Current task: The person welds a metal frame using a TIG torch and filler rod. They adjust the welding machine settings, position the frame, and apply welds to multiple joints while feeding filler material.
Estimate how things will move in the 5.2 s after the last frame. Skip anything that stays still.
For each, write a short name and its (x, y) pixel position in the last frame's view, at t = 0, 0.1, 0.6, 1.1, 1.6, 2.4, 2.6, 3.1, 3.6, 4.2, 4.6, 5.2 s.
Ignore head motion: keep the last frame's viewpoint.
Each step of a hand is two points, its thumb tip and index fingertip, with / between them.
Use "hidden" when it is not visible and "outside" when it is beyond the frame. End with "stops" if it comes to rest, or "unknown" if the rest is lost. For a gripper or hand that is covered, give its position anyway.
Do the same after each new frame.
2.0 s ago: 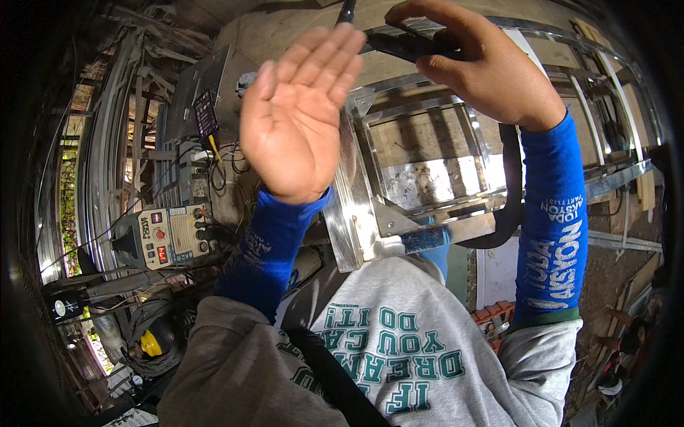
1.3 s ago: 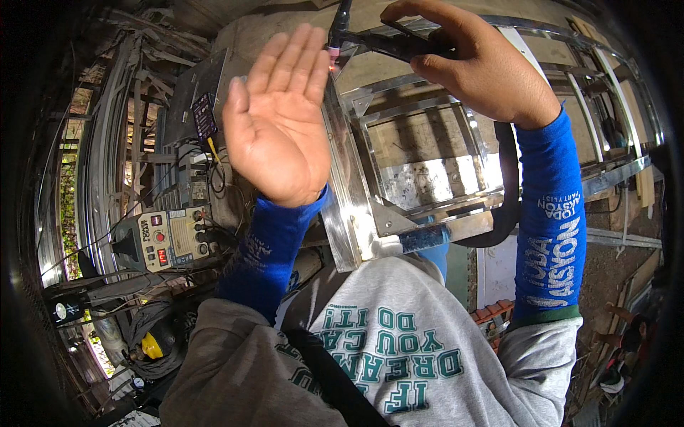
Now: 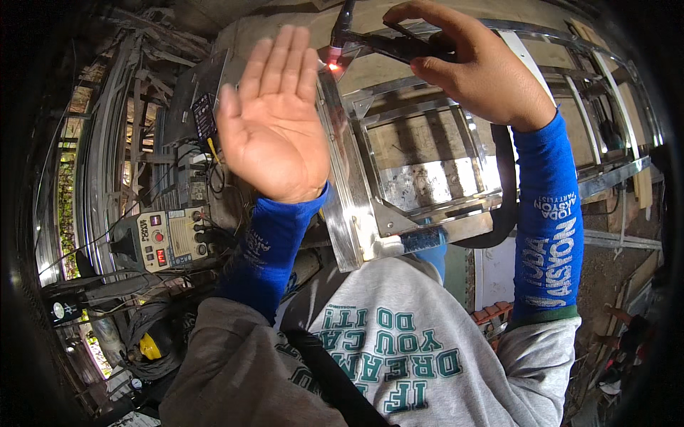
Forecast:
black TIG torch with pink nozzle: (379, 44) (377, 44) (393, 12) outside (531, 150) (460, 177) (463, 177) (555, 163) (584, 159) (560, 131) (516, 155) (535, 168)
stainless steel frame: (466, 152) (466, 152) (466, 152) (466, 152) (466, 152) (466, 152) (466, 152) (466, 152) (466, 152) (563, 116) (532, 113) (527, 116)
left hand: (215, 92)/(268, 39) (220, 85)/(276, 36) (204, 100)/(257, 39) (214, 103)/(245, 43) (265, 195)/(277, 138) (243, 329)/(234, 268) (230, 301)/(229, 236) (288, 209)/(370, 118) (319, 166)/(383, 86) (372, 104)/(379, 101) (326, 115)/(346, 115) (304, 124)/(327, 111)
right hand: (418, 68)/(394, 23) (416, 66)/(395, 22) (426, 40)/outside (475, 6)/outside (545, 209)/(570, 143) (491, 217)/(492, 156) (490, 220)/(493, 159) (568, 207)/(581, 155) (576, 210)/(605, 177) (545, 187)/(589, 159) (503, 211)/(557, 182) (513, 205)/(574, 193)

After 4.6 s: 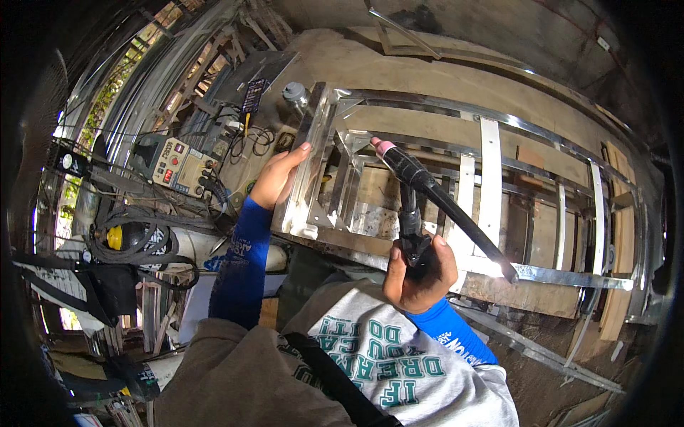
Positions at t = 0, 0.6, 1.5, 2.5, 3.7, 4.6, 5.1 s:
black TIG torch with pink nozzle: (409, 208) (414, 218) (535, 262) (391, 183) (480, 141) (526, 195) (534, 197)
stainless steel frame: (454, 187) (453, 187) (472, 207) (501, 164) stops
thin metal filler rod: hidden hidden hidden hidden (339, 126) (362, 79) hidden
left hand: (305, 146)/(320, 152) (293, 147)/(310, 144) (341, 200)/(357, 208) (278, 5)/(320, 6) (386, 81)/(385, 85) (381, 40)/(396, 29) unknown
right hand: (393, 252)/(437, 237) (399, 247)/(441, 244) (496, 293)/(542, 295) (355, 211)/(418, 215) (444, 183)/(508, 174) (482, 238)/(549, 243) (495, 235)/(555, 233)

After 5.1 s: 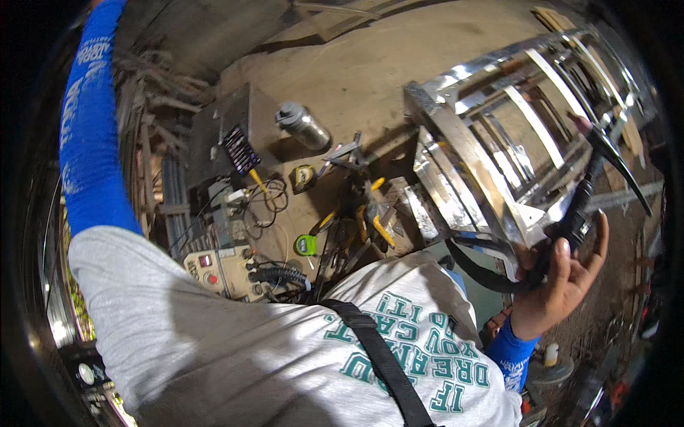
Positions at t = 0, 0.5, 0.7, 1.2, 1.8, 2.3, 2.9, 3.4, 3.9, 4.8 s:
black TIG torch with pink nozzle: (585, 190) (585, 169) (598, 168) (591, 170) (550, 152) (552, 115) (552, 126) (560, 149) stops
thin metal filler rod: hidden hidden hidden (391, 245) (351, 169) (369, 207) (388, 212) (416, 227) (426, 226) (421, 219)
right hand: (566, 237)/(598, 214) (558, 209)/(557, 187) (583, 200)/(570, 176) (548, 175)/(555, 168) (542, 193)/(581, 165) (553, 160)/(575, 118) (549, 168)/(574, 127) (559, 179)/(579, 161) (566, 185)/(585, 161) (561, 178)/(582, 152)

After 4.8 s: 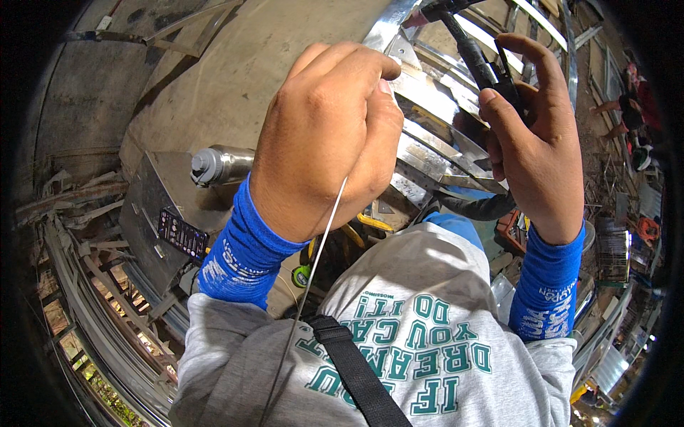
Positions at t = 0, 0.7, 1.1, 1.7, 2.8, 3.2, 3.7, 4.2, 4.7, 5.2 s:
black TIG torch with pink nozzle: (470, 51) (492, 72) (509, 79) (461, 48) (503, 77) (461, 54) (457, 50) (488, 74) (496, 68) (455, 49)
thin metal filler rod: (323, 243) (308, 234) (311, 225) (312, 238) (303, 229) (317, 240) (317, 238) (314, 226) (313, 227) (318, 238)
right hand: (485, 89)/(499, 42) (489, 94)/(503, 52) (496, 94)/(511, 55) (474, 88)/(493, 35) (479, 92)/(499, 43) (476, 88)/(496, 36) (472, 94)/(487, 35) (482, 91)/(495, 36) (481, 93)/(495, 42) (471, 93)/(490, 24)

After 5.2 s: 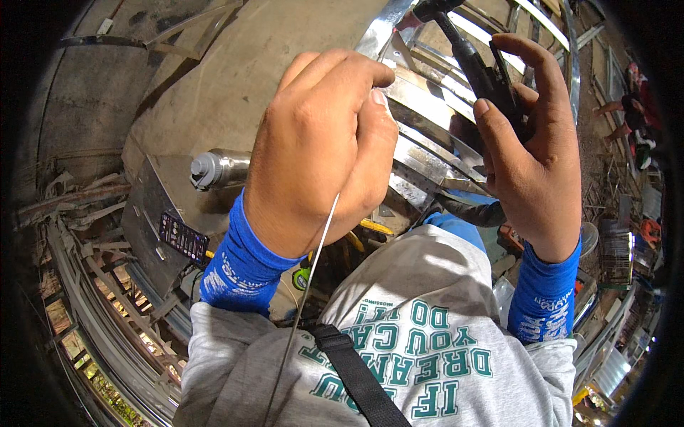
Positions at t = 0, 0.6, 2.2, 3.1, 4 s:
black TIG torch with pink nozzle: (465, 53) (498, 77) (504, 90) (466, 57) (464, 58)
right hand: (481, 102)/(503, 27) (484, 100)/(500, 44) (489, 110)/(512, 51) (480, 108)/(494, 44) (472, 101)/(479, 23)

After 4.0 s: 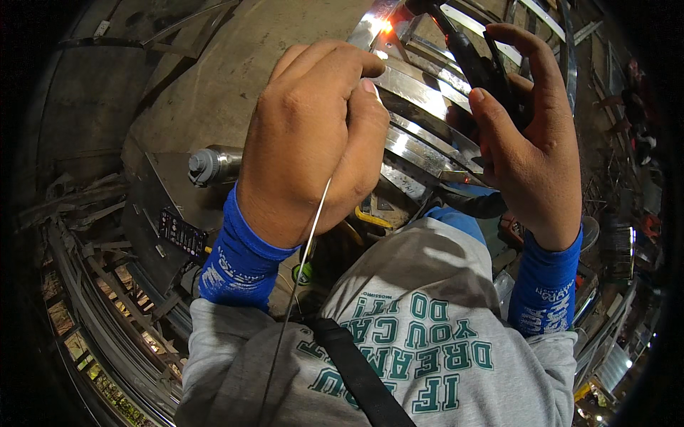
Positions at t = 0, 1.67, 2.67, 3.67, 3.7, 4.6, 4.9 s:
black TIG torch with pink nozzle: (460, 45) (509, 82) (460, 50) (470, 59) stops
thin metal filler rod: (310, 238) (310, 237) (318, 243) (317, 251) (318, 250) (320, 243) (320, 249)
left hand: (364, 88)/(374, 65) (392, 94)/(397, 75) (371, 88)/(382, 66) (373, 93)/(384, 72) (372, 95)/(384, 74) (375, 86)/(382, 68) (372, 93)/(383, 69)
right hand: (468, 87)/(474, 11) (491, 103)/(508, 47) (475, 97)/(493, 36) (477, 108)/(496, 37) (479, 109)/(497, 35) (488, 114)/(506, 45) (477, 90)/(496, 23)

